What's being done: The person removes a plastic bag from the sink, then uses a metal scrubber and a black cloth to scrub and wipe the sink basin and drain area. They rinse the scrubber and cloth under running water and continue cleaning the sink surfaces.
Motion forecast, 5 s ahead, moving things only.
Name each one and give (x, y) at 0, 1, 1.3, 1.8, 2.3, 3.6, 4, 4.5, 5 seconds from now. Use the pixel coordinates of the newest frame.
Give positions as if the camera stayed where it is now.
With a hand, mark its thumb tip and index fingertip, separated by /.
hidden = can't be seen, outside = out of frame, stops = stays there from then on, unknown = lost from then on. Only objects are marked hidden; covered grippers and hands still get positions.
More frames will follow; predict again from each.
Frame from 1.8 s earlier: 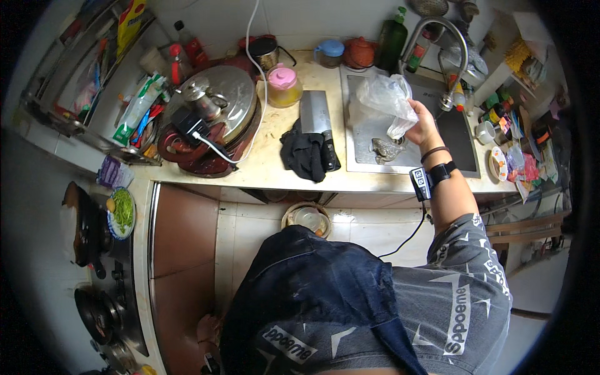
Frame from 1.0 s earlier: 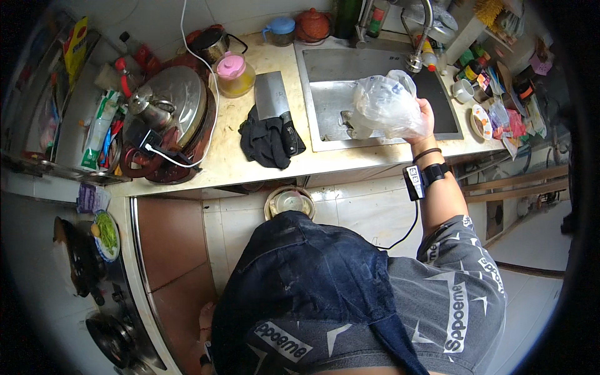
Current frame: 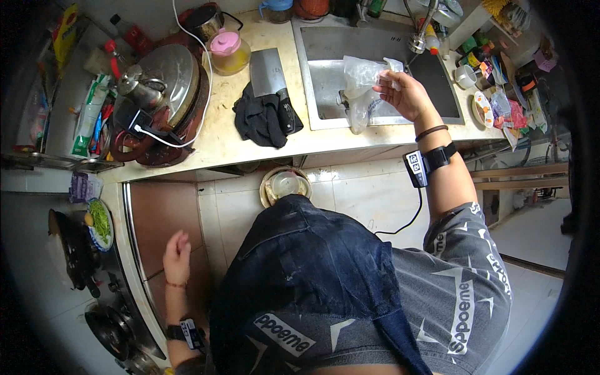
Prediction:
clear plastic bag with blue print: (364, 86) (369, 84) (375, 88) (366, 102) (362, 110) (363, 121) (389, 101) (400, 102) (409, 104)
left hand: (186, 246)/(180, 233) (280, 61)/(279, 59) (281, 60)/(276, 63) (288, 93)/(289, 97) (300, 111)/(300, 109) (313, 144)/(307, 134) (329, 97)/(323, 89) (344, 107)/(332, 87) (357, 121)/(330, 76)
right hand: (390, 72)/(381, 75) (436, 87)/(432, 89) (447, 85)/(439, 84) (417, 113)/(416, 89) (399, 138)/(401, 109) (401, 143)/(405, 120) (423, 111)/(419, 90) (432, 110)/(424, 91) (436, 120)/(434, 85)

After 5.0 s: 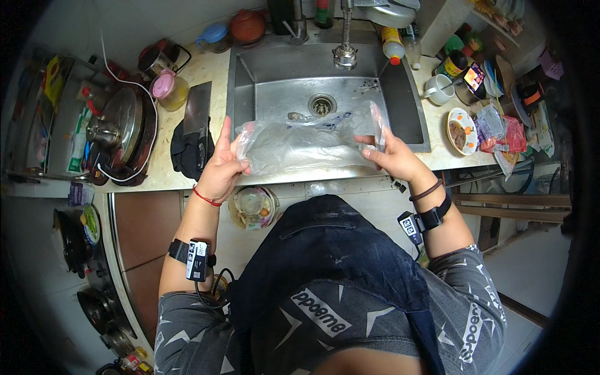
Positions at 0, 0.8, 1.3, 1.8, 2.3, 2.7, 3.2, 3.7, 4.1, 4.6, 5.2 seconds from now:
clear plastic bag with blue print: (307, 143) (303, 150) (311, 141) (310, 136) (259, 89) (228, 60) (231, 65) (234, 70) stops
left hand: (246, 164)/(230, 117) (247, 178)/(222, 123) (310, 176)/(309, 144) (281, 125)/(284, 121) (234, 70)/(240, 67) (176, 43)/(178, 34) unknown
right hand: (364, 154)/(373, 109) (358, 170)/(361, 132) (311, 199)/(303, 164) (343, 184)/(337, 161) (374, 186)/(373, 165) (383, 184)/(383, 165) (382, 192)/(382, 173) (379, 174)/(378, 169) (374, 155)/(374, 160) (375, 152)/(374, 156) (371, 158)/(369, 158)

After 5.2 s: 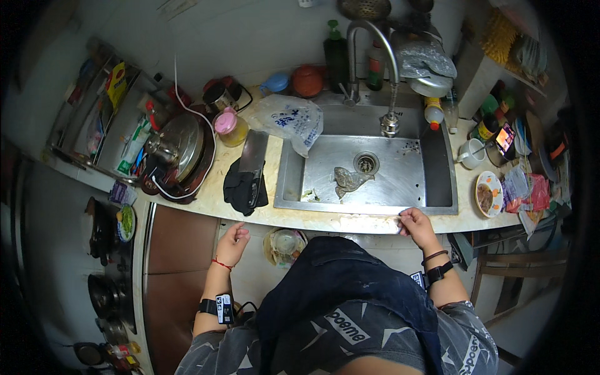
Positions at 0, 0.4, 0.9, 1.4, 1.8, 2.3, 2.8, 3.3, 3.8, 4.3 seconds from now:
gray metallic scrubbing cloth: (350, 180) (350, 180) (350, 180) (346, 185) (313, 172) (337, 207) (357, 179) (375, 165) (416, 190) hidden
left hand: (247, 237)/(243, 223) (274, 207)/(266, 189) (323, 178)/(326, 168) (336, 189)/(339, 185) (314, 182)/(311, 177) (336, 206)/(333, 209) (351, 179)/(351, 180) (374, 161)/(374, 162) (412, 201)/(420, 202) (412, 153)/(416, 147)
right hand: (403, 217)/(401, 217) (400, 220)/(397, 219) (402, 220)/(399, 218) (407, 224)/(405, 222) (406, 222)/(404, 220) (397, 225)/(396, 222) (397, 224)/(395, 219) (403, 226)/(398, 220) (431, 232)/(437, 224) (430, 235)/(434, 228)

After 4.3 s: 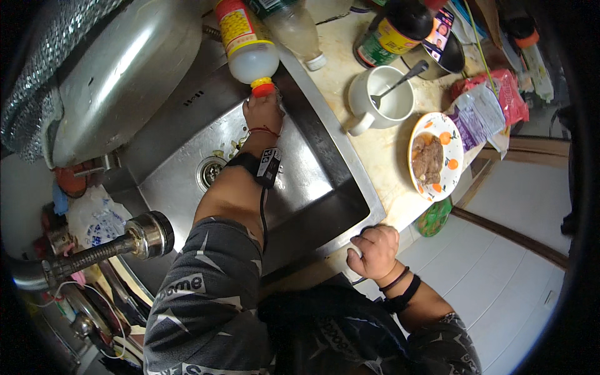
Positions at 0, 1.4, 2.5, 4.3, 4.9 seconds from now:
gray metallic scrubbing cloth: hidden (186, 188) (162, 206) stops
round metal drain strainer: (212, 173) (212, 173) (217, 182) (237, 270) (236, 278)
left hand: (274, 104)/(275, 90) (174, 191)/(174, 177) (215, 196)/(216, 193) (232, 266)/(235, 261) (230, 275)/(232, 269)
right hand: (351, 250)/(354, 240) (354, 245)/(358, 237) (357, 239)/(363, 231) (298, 267)/(294, 255) (293, 269)/(288, 262)

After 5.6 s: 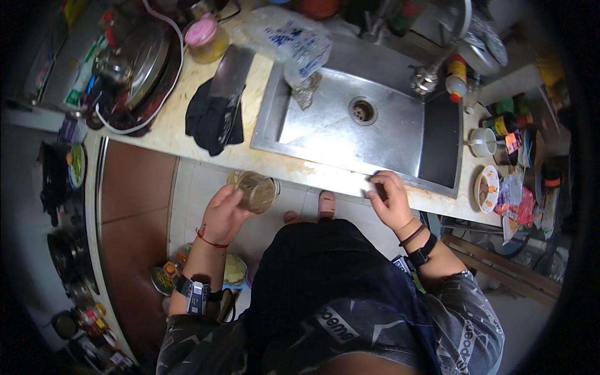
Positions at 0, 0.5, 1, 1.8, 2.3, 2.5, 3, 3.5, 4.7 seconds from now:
gray metallic scrubbing cloth: (305, 90) (305, 90) (305, 90) (305, 90) (305, 90) (305, 90) (305, 90) (325, 105) (395, 102)
round metal drain strainer: (255, 192) (388, 128) (392, 108) (393, 109) (399, 123) (396, 121) (392, 121) (393, 123) (396, 100)
left hand: (242, 187)/(255, 179) (375, 112)/(381, 115) (365, 21)/(358, 20) (366, 34)/(357, 31) (403, 117)/(395, 108) (393, 100)/(393, 103) (377, 113)/(370, 104) (320, 111)/(318, 107) (385, 108)/(385, 98)
right hand: (371, 194)/(376, 181) (396, 122)/(389, 116) (403, 102)/(395, 100) (406, 103)/(395, 99) (408, 110)/(398, 107) (412, 110)/(400, 108) (406, 113)/(395, 111) (408, 119)/(400, 116) (402, 100)/(382, 94)

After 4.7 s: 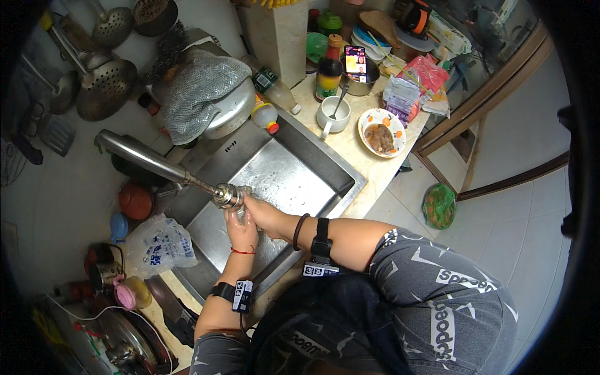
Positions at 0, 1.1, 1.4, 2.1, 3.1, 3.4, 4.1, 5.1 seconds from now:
gray metallic scrubbing cloth: (242, 206) (253, 203) (238, 218) (243, 198) (235, 233) (241, 233) (250, 217) (258, 223)
round metal drain strainer: (244, 195) (251, 204) (253, 207) (246, 198) (245, 206) (254, 205) (268, 212) (251, 206)
left hand: (246, 208)/(239, 200) (268, 220)/(251, 202) (246, 216)/(240, 210) (241, 202)/(245, 201) (163, 185)/(166, 185) (232, 226)/(223, 220) (249, 230)/(248, 221) (250, 209)/(250, 207)
right hand: (246, 193)/(234, 203) (253, 185)/(239, 197) (250, 185)/(239, 199) (242, 199)/(240, 204) (245, 197)/(240, 197) (259, 195)/(257, 197) (269, 198)/(263, 206) (257, 214)/(255, 227)

